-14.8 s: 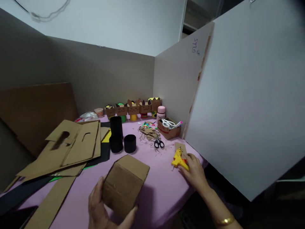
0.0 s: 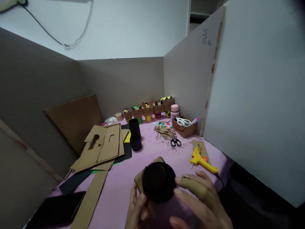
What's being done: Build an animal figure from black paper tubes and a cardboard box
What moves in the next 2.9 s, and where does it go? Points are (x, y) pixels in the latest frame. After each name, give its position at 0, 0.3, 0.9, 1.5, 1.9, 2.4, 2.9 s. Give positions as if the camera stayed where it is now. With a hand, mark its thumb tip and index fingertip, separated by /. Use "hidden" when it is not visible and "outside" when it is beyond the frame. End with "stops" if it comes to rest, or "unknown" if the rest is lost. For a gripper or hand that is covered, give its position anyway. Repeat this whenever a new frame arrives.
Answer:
small brown cardboard box: (150, 177) (152, 177) (146, 177) (142, 177) (141, 178) (144, 177) (151, 176)
black paper tube: (165, 189) (164, 190) (167, 190) (171, 191) (171, 191) (162, 187) (163, 196)
right hand: (176, 210)/(174, 193) (164, 211)/(181, 162) (175, 220)/(182, 193) (174, 205)/(161, 199) (173, 205)/(163, 198) (175, 227)/(169, 203) (204, 215)/(197, 203)

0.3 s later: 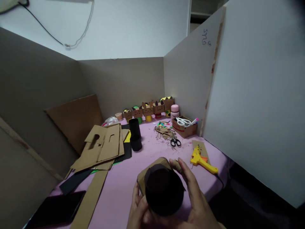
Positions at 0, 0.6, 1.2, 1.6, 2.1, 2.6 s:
small brown cardboard box: (152, 177) (146, 177) (142, 177) (141, 177) (144, 176) (151, 175)
black paper tube: (163, 190) (167, 190) (171, 190) (170, 190) (161, 187) (163, 195)
right hand: (164, 210)/(181, 162) (174, 219)/(181, 192) (173, 205)/(161, 199) (172, 204)/(163, 197) (175, 226)/(169, 203) (204, 214)/(197, 202)

